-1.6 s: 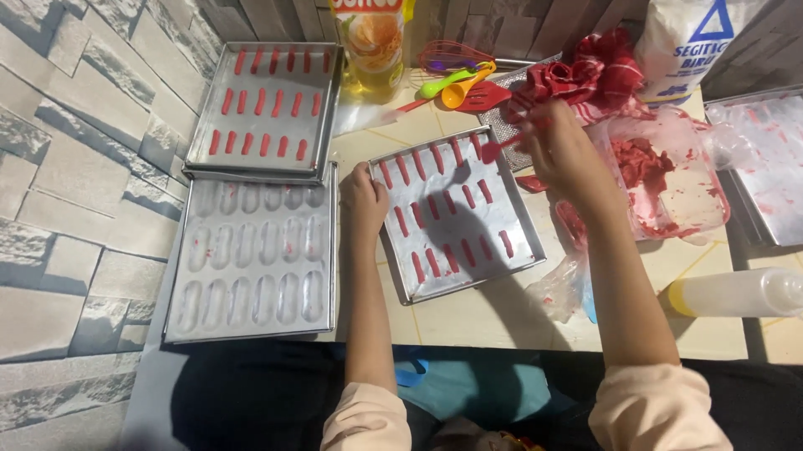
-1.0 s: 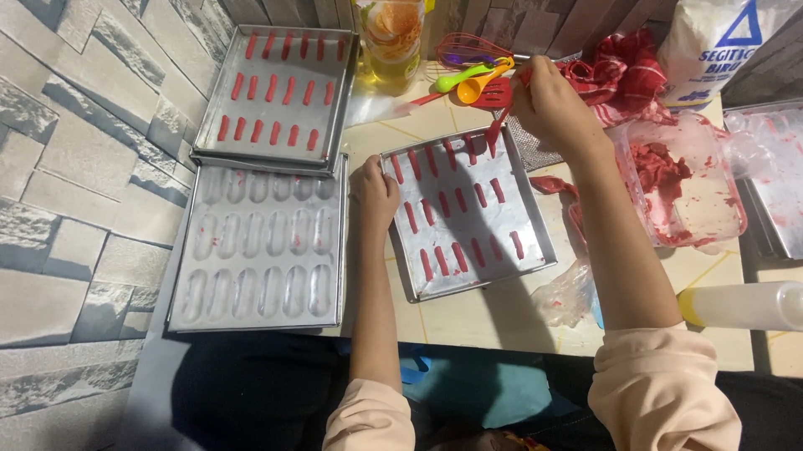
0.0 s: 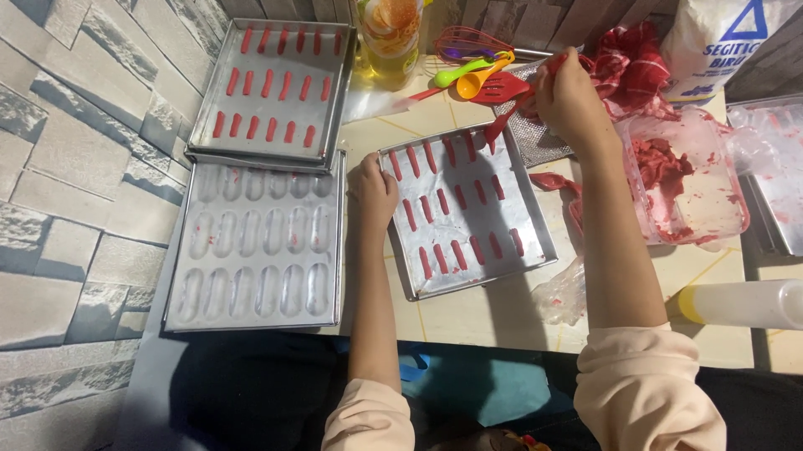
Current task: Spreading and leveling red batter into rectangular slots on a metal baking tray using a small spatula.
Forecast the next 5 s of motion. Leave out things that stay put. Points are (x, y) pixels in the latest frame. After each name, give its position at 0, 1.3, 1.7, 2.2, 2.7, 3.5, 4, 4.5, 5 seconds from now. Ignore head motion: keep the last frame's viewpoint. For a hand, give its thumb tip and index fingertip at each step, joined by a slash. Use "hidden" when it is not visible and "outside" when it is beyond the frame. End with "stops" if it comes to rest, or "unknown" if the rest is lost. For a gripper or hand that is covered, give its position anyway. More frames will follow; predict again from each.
red silicone spatula: (513, 109) (518, 112) (618, 143) (725, 207) (698, 199) (584, 180) (523, 129) (501, 122) (501, 123)
right hand: (541, 71)/(546, 73) (549, 79)/(555, 76) (682, 124)/(684, 113) (792, 226)/(802, 230) (714, 211)/(725, 205) (617, 194)/(607, 183) (543, 115)/(546, 115) (521, 106)/(527, 105) (526, 99)/(531, 102)

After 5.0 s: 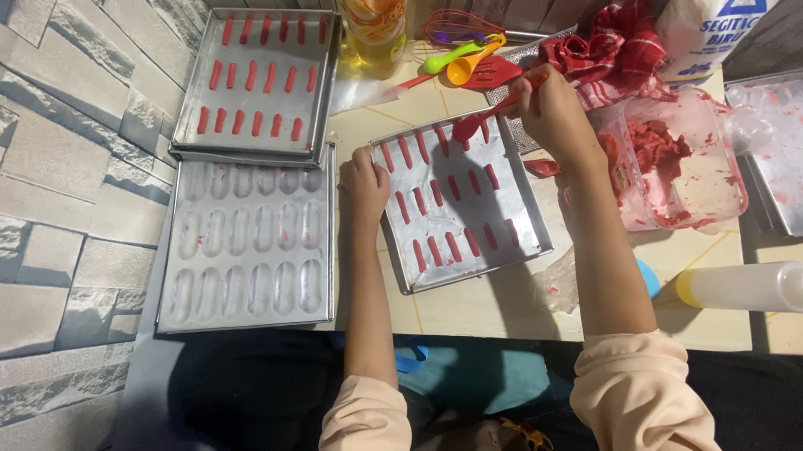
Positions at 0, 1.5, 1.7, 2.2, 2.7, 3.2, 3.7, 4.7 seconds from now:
red silicone spatula: (494, 110) (732, 143) (723, 147) (703, 153) (484, 160) (479, 144) (494, 126) (520, 125)
right hand: (519, 84)/(525, 87) (782, 144)/(793, 134) (756, 142)/(769, 140) (729, 165)/(738, 153) (493, 166)/(499, 152) (490, 141)/(495, 127) (520, 87)/(522, 91) (544, 98)/(552, 99)

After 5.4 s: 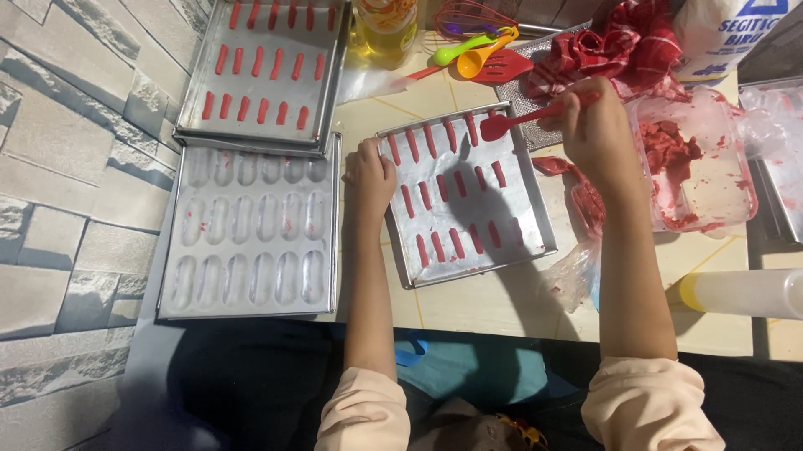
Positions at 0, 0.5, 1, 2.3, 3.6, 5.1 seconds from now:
red silicone spatula: (532, 115) (502, 118) (548, 117) (754, 200) (580, 240) (564, 271)
right hand: (566, 98)/(574, 95) (522, 104)/(529, 97) (594, 110)/(598, 103) (796, 226)/(800, 220) (598, 237)/(609, 230) (582, 308)/(580, 301)

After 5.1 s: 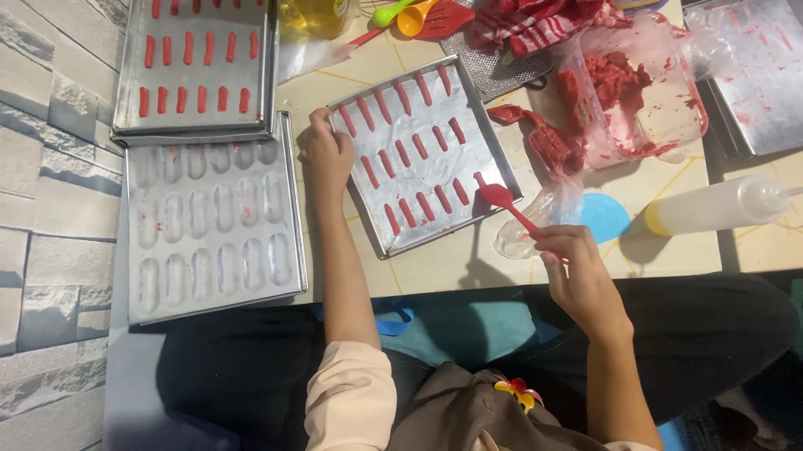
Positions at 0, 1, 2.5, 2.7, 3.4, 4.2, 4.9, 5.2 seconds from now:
red silicone spatula: (522, 219) (542, 225) (499, 193) (433, 175) (386, 168) (388, 192) (392, 223) (393, 223)
metal baking tray with red batter strips: (422, 154) (421, 157) (420, 119) stops
left hand: (336, 133)/(328, 114) (337, 136)/(328, 118) (336, 69)/(346, 75) (332, 81)/(349, 83) (326, 97)/(346, 100) (330, 95)/(344, 91) (327, 93)/(343, 89) (323, 93)/(342, 89)
right hand: (543, 252)/(541, 246) (568, 262)/(561, 259) (537, 234)/(521, 216) (468, 210)/(455, 192) (407, 200)/(401, 187) (413, 223)/(408, 210) (412, 250)/(407, 239) (413, 247)/(404, 240)

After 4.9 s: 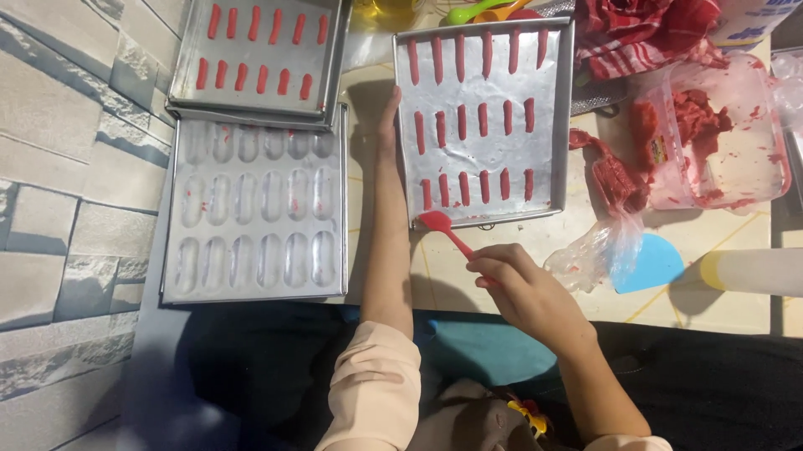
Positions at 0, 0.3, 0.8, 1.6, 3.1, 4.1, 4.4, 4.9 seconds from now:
red silicone spatula: (460, 246) (461, 245) (475, 245) (514, 231) (529, 233) (755, 152) (770, 140) (777, 148)
right hand: (478, 278)/(474, 264) (480, 274)/(470, 265) (486, 275)/(484, 268) (556, 248)/(547, 241) (593, 248)/(581, 249) outside/(801, 164) outside outside

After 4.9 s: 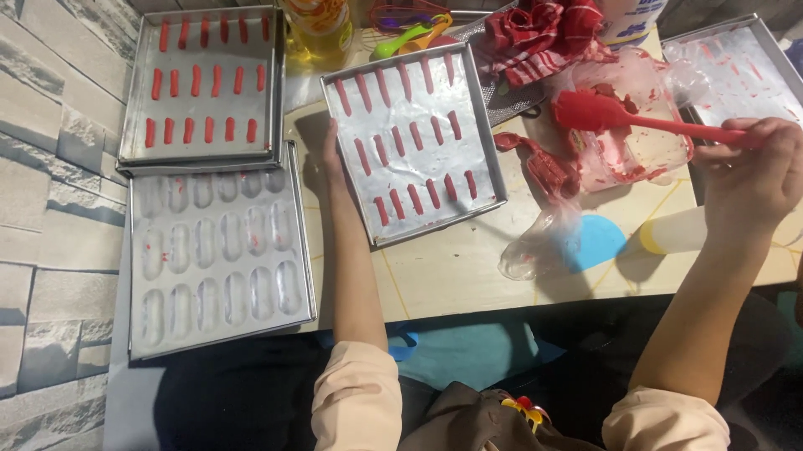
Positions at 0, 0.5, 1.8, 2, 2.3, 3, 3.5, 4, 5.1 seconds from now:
red silicone spatula: (659, 124) (643, 139) (451, 217) (456, 207) (456, 187) (411, 211) (588, 179) (634, 123) (609, 138)
right hand: (788, 132)/(757, 133) (764, 138)/(736, 141) (494, 203)/(489, 211) (488, 181)/(485, 193) (481, 151)/(479, 163) (445, 178)/(439, 188) (695, 162)/(672, 159) (654, 136)/(645, 124) (627, 169)/(632, 150)

